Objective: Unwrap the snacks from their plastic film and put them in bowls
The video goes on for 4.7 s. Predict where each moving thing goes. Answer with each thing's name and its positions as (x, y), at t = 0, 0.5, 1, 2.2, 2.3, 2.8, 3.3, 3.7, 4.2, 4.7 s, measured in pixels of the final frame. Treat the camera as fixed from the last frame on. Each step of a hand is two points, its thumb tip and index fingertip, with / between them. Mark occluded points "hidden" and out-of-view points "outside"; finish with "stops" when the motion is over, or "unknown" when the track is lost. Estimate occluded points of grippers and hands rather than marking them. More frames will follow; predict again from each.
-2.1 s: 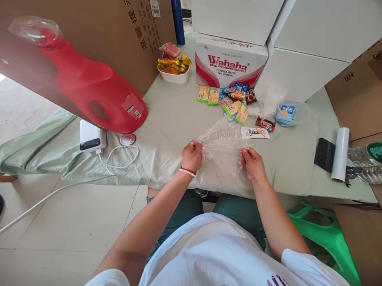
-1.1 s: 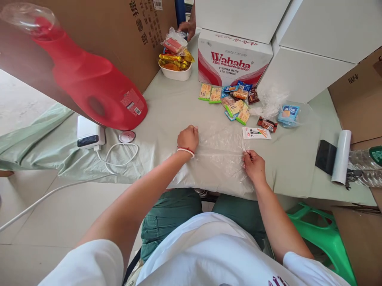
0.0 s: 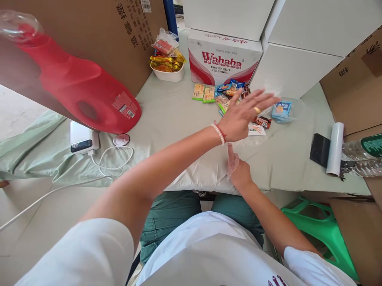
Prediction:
clear plastic film sheet: (238, 147) (248, 146) (229, 151) (216, 133) (215, 135) (200, 141) (205, 145) (216, 153) (212, 148) (205, 151)
left hand: (247, 126)/(272, 111) (208, 138)/(213, 143) (244, 129)/(244, 109) (192, 131)/(206, 111) (196, 129)/(215, 111) (179, 155)/(194, 144) (188, 158)/(184, 159) (191, 169)/(190, 144) (185, 142)/(189, 138) (190, 142)/(190, 130)
right hand: (230, 162)/(229, 144) (231, 159)/(234, 144) (227, 161)/(221, 147) (221, 153)/(210, 140) (220, 154)/(208, 142) (218, 147)/(218, 139) (226, 141)/(226, 144) (244, 146)/(246, 148) (185, 182)/(180, 169) (231, 143)/(230, 140)

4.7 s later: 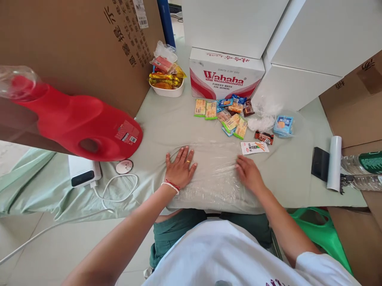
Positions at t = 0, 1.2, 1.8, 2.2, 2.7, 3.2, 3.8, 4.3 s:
clear plastic film sheet: (212, 173) (215, 178) (215, 178) (215, 178) (215, 178) (211, 174) (214, 165) (214, 165)
green and yellow cracker packets: (236, 126) (228, 126) (208, 166) (211, 167) (212, 165) stops
left hand: (195, 163)/(195, 149) (196, 163)/(194, 150) (195, 163)/(194, 150) (194, 162)/(193, 149) (190, 161)/(190, 148) (180, 172)/(192, 163) (193, 183)/(198, 169) (192, 173)/(193, 172)
right hand: (237, 163)/(234, 158) (228, 139)/(230, 125) (212, 175)/(208, 161) (212, 175)/(209, 161) (212, 174)/(209, 159) (222, 199)/(218, 188) (233, 168)/(227, 167) (233, 163)/(230, 164)

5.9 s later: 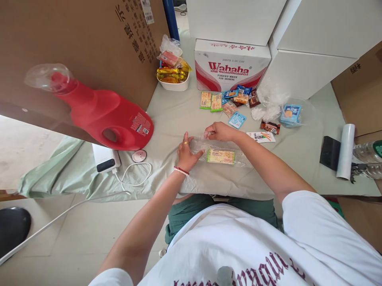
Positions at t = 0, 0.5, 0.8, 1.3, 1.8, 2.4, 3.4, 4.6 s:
clear plastic film sheet: (219, 152) (219, 150) (215, 155) (218, 158) (225, 156) (226, 157) (217, 152) (289, 114)
green and yellow cracker packets: (221, 156) (221, 156) (218, 156) (219, 157) (222, 155) (222, 156) (217, 152) (289, 114)
left hand: (203, 151)/(188, 131) (200, 148)/(198, 146) (194, 152)/(194, 150) (200, 156)/(194, 148) (216, 161)/(219, 160) (221, 167)/(227, 159) (206, 169)/(204, 159) (193, 187)/(193, 187)
right hand: (208, 139)/(205, 139) (226, 143)/(221, 140) (228, 162)/(218, 162) (226, 171)/(218, 168) (225, 170)/(218, 168) (240, 159)/(240, 159) (219, 159)/(214, 151) (293, 101)/(292, 111)

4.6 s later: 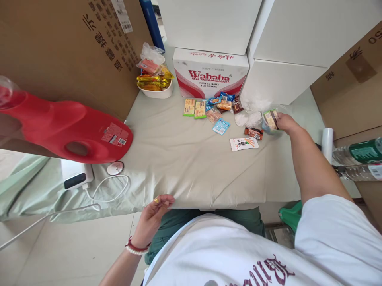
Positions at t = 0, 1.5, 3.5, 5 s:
white bowl of snacks: (155, 84) (156, 89) (195, 131) (195, 131)
paper cup with plastic film: (152, 55) (152, 55) (153, 76) (156, 135)
left hand: (171, 201)/(172, 201) (171, 104)/(168, 99) (156, 85)/(156, 85) (166, 170)/(157, 160)
right hand: (273, 107)/(273, 117) (250, 182)/(246, 171) (249, 183)/(248, 172) (252, 120)/(249, 120)

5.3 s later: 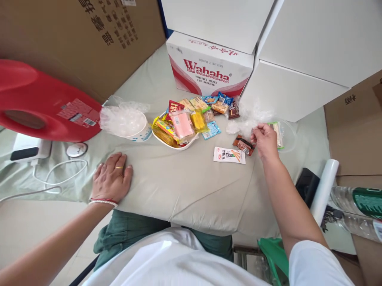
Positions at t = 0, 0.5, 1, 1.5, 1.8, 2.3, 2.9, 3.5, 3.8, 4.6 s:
clear plastic film sheet: (251, 130) (233, 146) (206, 175) (200, 173) (192, 178) (189, 180) (190, 179) (178, 186) (188, 187) (185, 194)
left hand: (131, 166)/(127, 152) (128, 169)/(126, 156) (147, 176)/(150, 165) (189, 177)/(190, 179) (174, 169)/(173, 172) (171, 158)/(166, 160) (157, 155)/(159, 156) (165, 178)/(167, 176) (164, 174)/(163, 180) (171, 183)/(179, 172)
right hand: (252, 128)/(254, 129) (232, 148)/(236, 145) (208, 170)/(210, 172) (191, 181)/(201, 171) (198, 185)/(205, 182) (217, 192)/(219, 188) (183, 198)/(180, 191) (178, 195)/(179, 182) (187, 177)/(191, 179) (195, 179)/(194, 175)

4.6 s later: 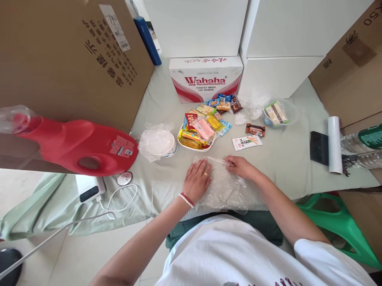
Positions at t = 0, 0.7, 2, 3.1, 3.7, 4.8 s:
left hand: (209, 178)/(212, 168) (204, 175)/(201, 161) (211, 195)/(207, 166) (209, 182)/(207, 165) unknown
right hand: (227, 168)/(225, 166) (235, 172)/(231, 161) (251, 181)/(244, 176) (223, 111)/(218, 102) (247, 118)/(247, 115) (276, 114)/(272, 118)

